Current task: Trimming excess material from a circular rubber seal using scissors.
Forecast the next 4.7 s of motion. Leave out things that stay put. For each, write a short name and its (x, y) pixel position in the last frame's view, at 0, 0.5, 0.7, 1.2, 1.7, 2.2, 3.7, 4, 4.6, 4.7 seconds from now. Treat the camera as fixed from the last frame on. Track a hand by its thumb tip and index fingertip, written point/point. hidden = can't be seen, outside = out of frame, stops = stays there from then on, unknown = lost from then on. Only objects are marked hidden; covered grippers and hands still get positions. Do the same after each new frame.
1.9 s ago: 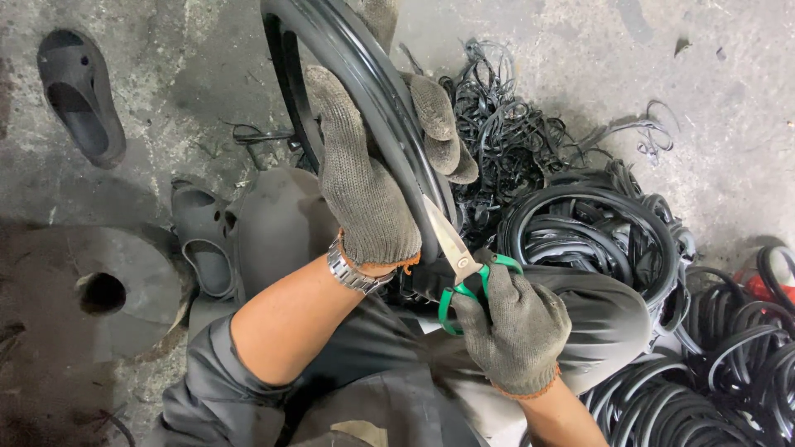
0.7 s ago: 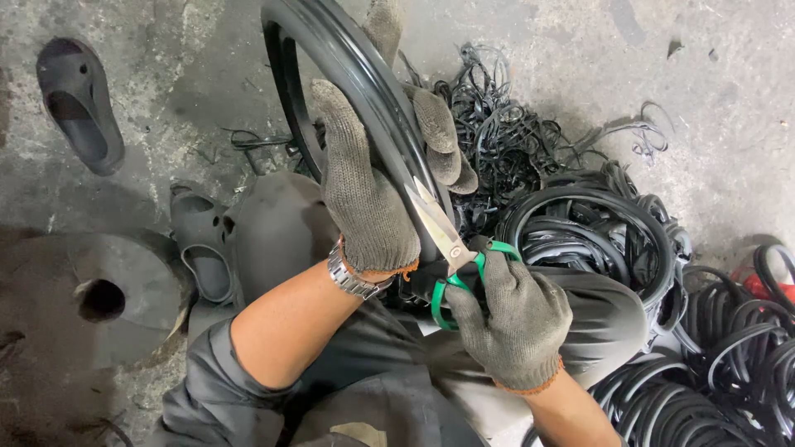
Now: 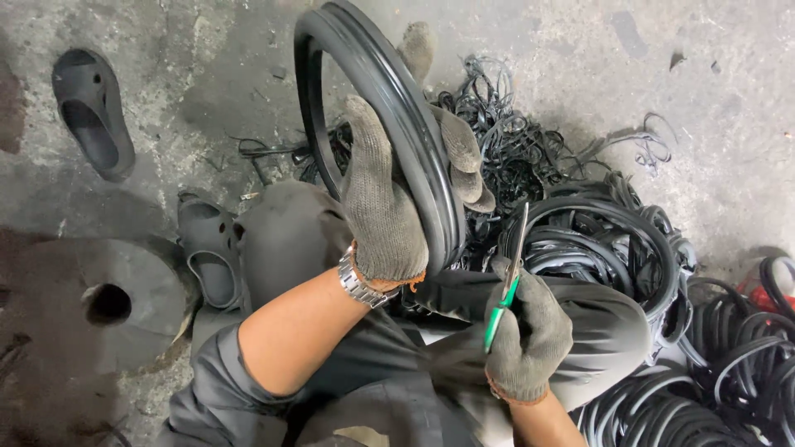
black rubber seal ring: (380, 134) (407, 156) (428, 177) (439, 197) (457, 174) (484, 207) (458, 168) (453, 164) (487, 172) (502, 187)
green-handled scissors: (512, 273) (500, 305) (488, 301) (480, 298) (542, 286) (511, 318) (463, 306) (465, 304) (500, 263) (526, 237)
left hand: (345, 112)/(423, 59) (393, 131)/(472, 77) (432, 171)/(514, 108) (439, 190)/(506, 124) (421, 156)/(494, 163) (479, 170)/(480, 145) (455, 142)/(466, 143) (448, 174)/(453, 139) (497, 166)/(497, 134) (513, 170)/(515, 148)
right hand: (506, 308)/(508, 268) (482, 335)/(505, 309) (470, 334)/(513, 315) (463, 331)/(514, 302) (525, 313)/(527, 284) (503, 341)/(506, 318) (458, 343)/(481, 312) (460, 341)/(482, 312) (497, 298)/(505, 271) (515, 274)/(515, 253)

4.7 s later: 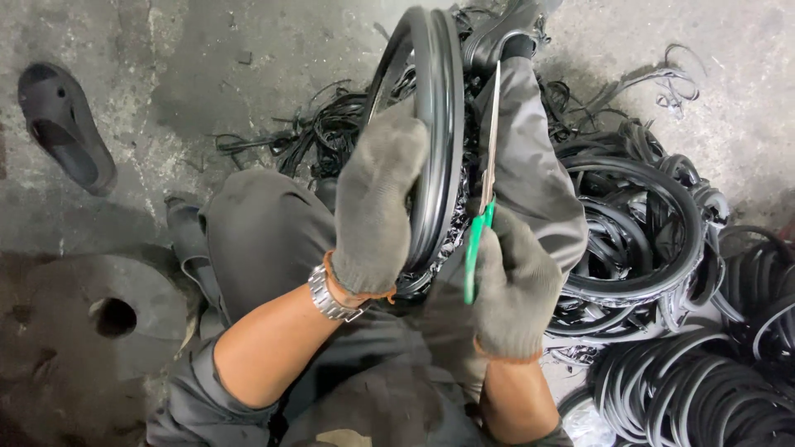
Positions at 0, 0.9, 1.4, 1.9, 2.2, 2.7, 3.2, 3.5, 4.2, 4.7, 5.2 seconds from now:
black rubber seal ring: (420, 139) (397, 137) (399, 129) (413, 143) (406, 143) (408, 140) (397, 132) (393, 125) (393, 122) (412, 151) (390, 136)
green-handled scissors: (487, 194) (438, 275) (442, 263) (473, 235) (472, 245) (468, 245) (443, 266) (437, 268) (439, 251) (477, 226) (435, 275)
left hand: (418, 117)/(438, 90) (375, 95)/(402, 94) (374, 98)/(389, 80) (388, 104)/(429, 113) (383, 96)/(426, 110) (389, 103)/(413, 96) (386, 95)/(415, 105) (377, 87)/(411, 108) (385, 103)/(416, 114) (395, 106)/(433, 116) (371, 92)/(411, 94)
right hand: (476, 235)/(479, 212) (435, 312)/(454, 279) (440, 302)/(459, 269) (475, 266)/(474, 240) (472, 271)/(473, 248) (470, 272)/(471, 247) (445, 302)/(457, 267) (435, 328)/(448, 297) (436, 286)/(455, 255) (478, 259)/(478, 236) (435, 312)/(453, 279)

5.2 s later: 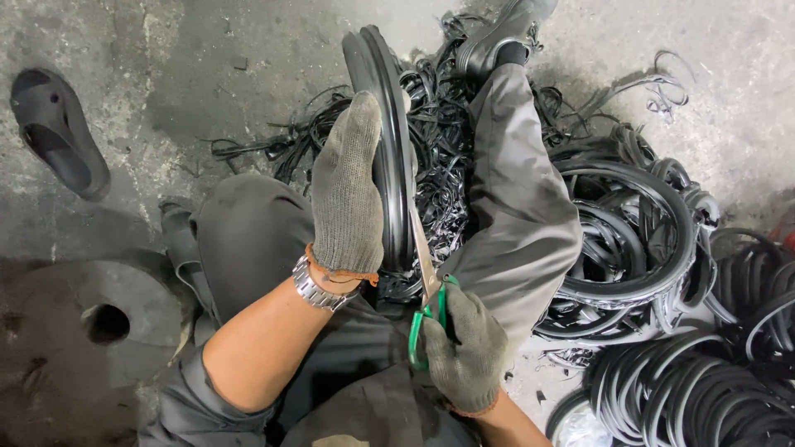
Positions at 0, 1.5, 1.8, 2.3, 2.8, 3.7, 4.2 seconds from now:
black rubber seal ring: (385, 147) (371, 120) (416, 131) (420, 173) (408, 143) (392, 133) (418, 144)
green-handled scissors: (430, 281) (421, 256) (472, 204) (480, 228) (452, 271) (429, 261) (469, 214)
left hand: (366, 104)/(405, 105) (379, 135)/(365, 85) (414, 141)/(432, 141) (402, 125)/(442, 129) (389, 109)/(421, 122) (376, 113)/(398, 117) (424, 131)/(444, 149)
right hand: (430, 317)/(448, 285) (417, 298)/(442, 266) (466, 240)/(475, 214) (477, 255)/(474, 236) (453, 301)/(463, 269) (427, 303)/(443, 272) (462, 252)/(472, 222)

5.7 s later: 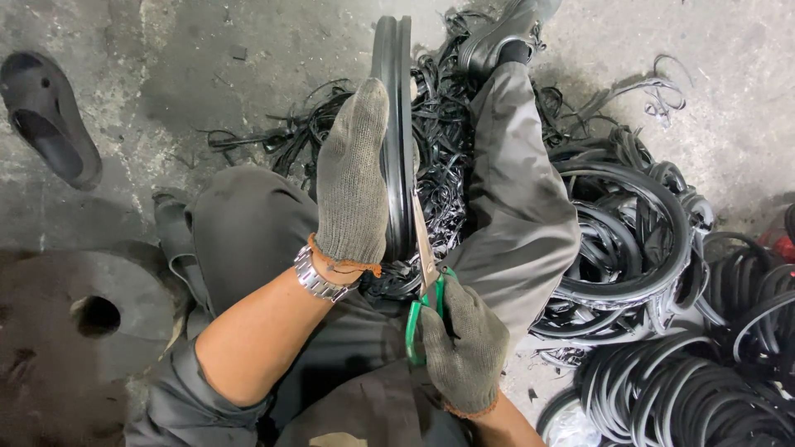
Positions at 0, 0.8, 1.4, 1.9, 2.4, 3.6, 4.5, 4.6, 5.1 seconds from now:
black rubber seal ring: (395, 137) (409, 135) (381, 131) (384, 126) (380, 119) (454, 162) (391, 139) (378, 128) (378, 127)
green-handled scissors: (429, 267) (478, 217) (427, 258) (424, 260) (419, 248) (510, 189) (462, 240) (455, 252) (435, 264)
left hand: (373, 89)/(400, 90) (397, 111)/(423, 121) (369, 93)/(402, 108) (356, 92)/(394, 106) (354, 92)/(393, 98) (444, 197)/(443, 196) (398, 110)/(419, 125) (385, 103)/(407, 116) (356, 93)/(384, 96)
right hand: (425, 306)/(444, 274) (471, 252)/(470, 225) (424, 290)/(439, 261) (420, 292)/(439, 263) (415, 286)/(439, 254) (492, 204)/(476, 194) (450, 272)/(466, 242) (449, 283)/(467, 253) (434, 298)/(450, 268)

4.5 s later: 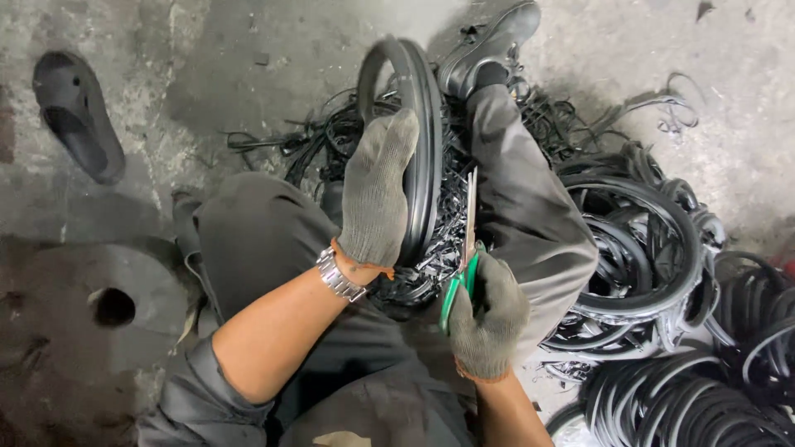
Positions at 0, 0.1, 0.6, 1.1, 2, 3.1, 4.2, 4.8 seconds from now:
black rubber seal ring: (401, 151) (389, 141) (389, 140) (388, 145) (403, 147) (400, 141) (388, 129) (377, 128)
green-handled scissors: (468, 251) (461, 263) (441, 273) (438, 273) (494, 221) (439, 262) (427, 249) (421, 243)
left hand: (409, 124)/(429, 138) (396, 117)/(418, 130) (369, 107)/(396, 110) (371, 105)/(393, 108) (383, 118)/(404, 102) (391, 117)/(413, 129) (379, 118)/(385, 106) (369, 133)/(369, 100)
right hand: (456, 282)/(472, 253) (454, 293)/(472, 264) (439, 307)/(455, 278) (437, 310)/(452, 277) (492, 250)/(500, 228) (436, 301)/(455, 271) (427, 288)/(440, 260) (420, 283)/(430, 256)

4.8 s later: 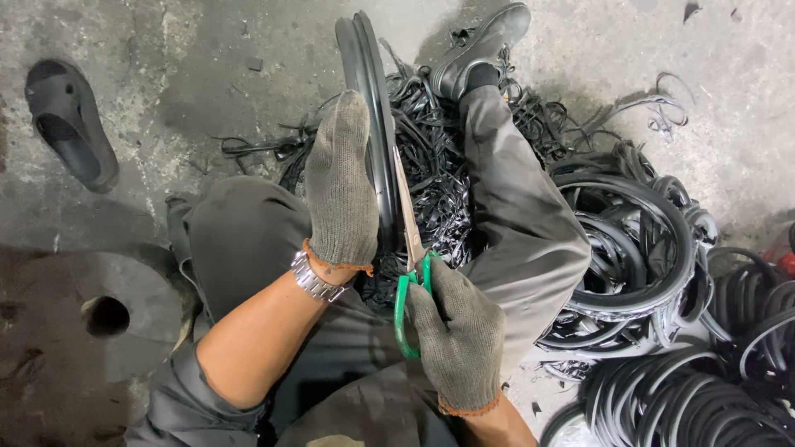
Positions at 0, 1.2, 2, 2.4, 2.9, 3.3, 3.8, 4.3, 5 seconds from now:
black rubber seal ring: (370, 132) (462, 146) (503, 94) (465, 162) (489, 209) (439, 165) (432, 175) (437, 176) (448, 213)
green-handled scissors: (415, 245) (534, 174) (568, 186) (643, 210) (524, 187) (515, 172) (507, 181) (521, 176) (558, 191)
left hand: (363, 137)/(362, 105) (442, 236)/(437, 191) (413, 108)/(398, 93) (305, 103)/(326, 158) (433, 212)/(483, 251) (357, 139)/(390, 138) (344, 136)/(409, 151) (347, 133)/(404, 152) (351, 155)/(393, 170)
right hand: (414, 285)/(424, 257) (491, 167)/(472, 173) (547, 159)/(541, 158) (641, 224)/(613, 204) (541, 187)/(515, 174) (522, 169)/(494, 186) (518, 175)/(489, 185) (544, 176)/(504, 187) (553, 194)/(527, 192)

